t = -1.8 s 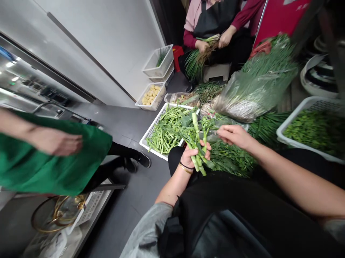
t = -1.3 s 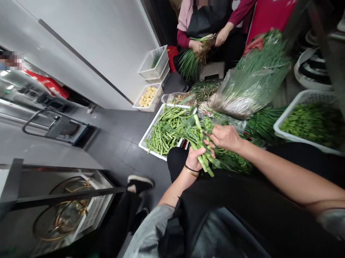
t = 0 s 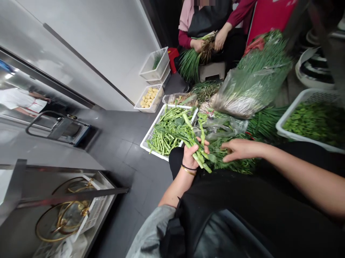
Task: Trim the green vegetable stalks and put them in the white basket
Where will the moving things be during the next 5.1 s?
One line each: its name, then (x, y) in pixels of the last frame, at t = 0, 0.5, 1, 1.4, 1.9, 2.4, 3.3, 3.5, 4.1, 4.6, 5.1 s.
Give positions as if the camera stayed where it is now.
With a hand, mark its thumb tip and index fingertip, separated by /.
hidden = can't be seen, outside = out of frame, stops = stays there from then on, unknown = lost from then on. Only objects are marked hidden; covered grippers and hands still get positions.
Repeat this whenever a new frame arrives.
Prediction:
bunch of leafy green stalks: (194, 142) (188, 142) (189, 142) (199, 145) (198, 141) (197, 144) (200, 142) (192, 147) (200, 139) (200, 144) (203, 138)
left hand: (198, 146)/(200, 141) (194, 146)/(195, 142) (196, 142)/(193, 139) (206, 144)/(206, 142) (204, 144)/(202, 142) (204, 143)/(201, 144) (207, 143)/(206, 142) (198, 143)/(197, 144) (206, 140)/(203, 136) (209, 142)/(209, 142) (213, 147)/(207, 143)
right hand: (216, 154)/(219, 149) (201, 126)/(208, 129) (190, 136)/(195, 135) (216, 133)/(214, 134) (209, 141)/(209, 147) (222, 117)/(227, 124) (211, 135)/(210, 136) (198, 115)/(202, 118) (204, 136)/(208, 137) (210, 143)/(212, 144) (211, 139)/(217, 141)

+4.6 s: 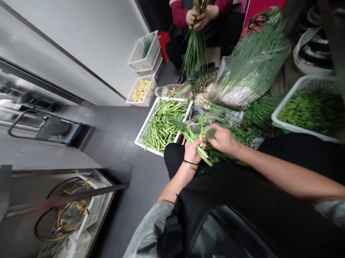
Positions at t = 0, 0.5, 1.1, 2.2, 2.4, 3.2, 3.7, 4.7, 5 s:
bunch of leafy green stalks: (195, 140) (197, 135) (195, 141) (203, 136) (195, 144) (148, 120) (192, 137) (201, 136) (195, 140)
left hand: (204, 139)/(204, 138) (208, 143)/(202, 139) (204, 145)/(201, 140) (214, 148)/(208, 146) (204, 146)/(205, 143) (158, 116)/(156, 118) (200, 137)/(204, 135) (209, 145)/(205, 137) (198, 140)/(199, 137)
right hand: (205, 140)/(207, 140) (206, 135)/(212, 137) (206, 127)/(210, 135) unknown

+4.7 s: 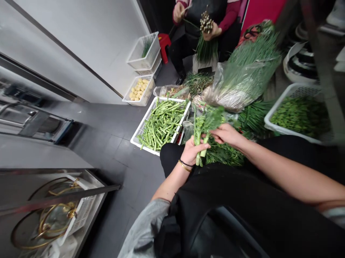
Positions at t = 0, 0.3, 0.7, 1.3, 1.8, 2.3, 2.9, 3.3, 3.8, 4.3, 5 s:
bunch of leafy green stalks: (201, 135) (194, 139) (199, 138) (199, 140) (196, 143) (194, 142) (185, 132) (147, 110) (196, 136) (197, 136) (191, 139)
left hand: (208, 144)/(204, 136) (197, 139)/(198, 136) (205, 143)/(204, 139) (204, 144)/(202, 139) (198, 147)/(202, 140) (201, 145)/(199, 137) (189, 133)/(186, 128) (156, 111)/(154, 109) (200, 136)/(206, 135) (201, 135)/(199, 138) (193, 136)/(199, 135)
right hand: (208, 129)/(215, 140) (205, 136)/(207, 143) (205, 127)/(208, 138) (210, 125)/(210, 134) (212, 138)/(209, 134) (207, 134)/(207, 132) (204, 142)/(200, 138) (214, 147)/(210, 144) (201, 122)/(206, 126) (203, 148)/(205, 147) unknown

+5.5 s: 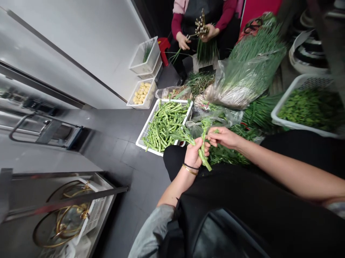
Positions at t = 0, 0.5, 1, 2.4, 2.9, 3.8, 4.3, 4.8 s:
bunch of leafy green stalks: (199, 145) (195, 140) (163, 128) (199, 142) (202, 143) (174, 139) hidden hidden
clear plastic bag of leafy stalks: (220, 118) (220, 118) (220, 118) (220, 118) (220, 118) (220, 118) (206, 114) (205, 114)
left hand: (204, 139)/(207, 139) (192, 131)/(196, 134) (167, 120)/(170, 122) (198, 134)/(200, 136) (203, 136)/(201, 140) (172, 129)/(172, 129) (159, 127)/(155, 126) (194, 127)/(197, 127)
right hand: (209, 135)/(211, 140) (212, 141)/(218, 145) (222, 150)/(219, 142) (206, 148)/(213, 151) (208, 146)/(209, 147) (238, 159)/(239, 157) (220, 123)/(219, 125) (208, 138)/(211, 141)

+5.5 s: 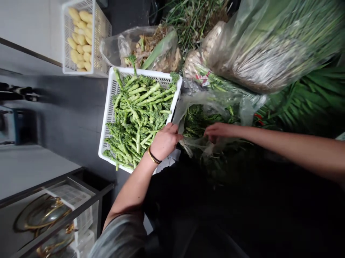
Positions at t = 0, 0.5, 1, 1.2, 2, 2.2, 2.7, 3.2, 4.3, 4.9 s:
bunch of leafy green stalks: hidden hidden (202, 108) (209, 97) outside outside outside outside outside outside
clear plastic bag of leafy stalks: (208, 120) (206, 102) (205, 114) (212, 138) hidden hidden hidden hidden hidden hidden
left hand: (181, 137)/(181, 139) (188, 136)/(187, 138) (179, 140)/(182, 141) (183, 154)/(181, 132) outside/(225, 255) outside outside outside/(203, 253) outside outside
right hand: (205, 135)/(205, 137) (180, 112)/(187, 108) (206, 113)/(205, 103) (208, 109)/(208, 88) outside outside outside outside/(214, 257) outside outside

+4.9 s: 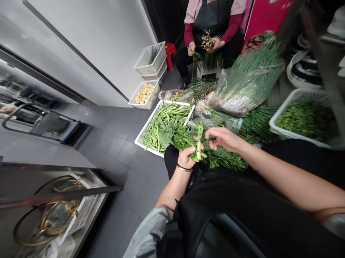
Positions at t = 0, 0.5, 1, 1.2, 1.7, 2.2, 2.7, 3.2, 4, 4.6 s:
bunch of leafy green stalks: (189, 140) (183, 139) (184, 141) (185, 142) (187, 137) (152, 114) (190, 134) (190, 133) (194, 132) (193, 135)
right hand: (206, 133)/(207, 138) (221, 156)/(220, 155) (208, 135)/(212, 143) (210, 143)/(210, 147) (208, 142)/(214, 150) unknown

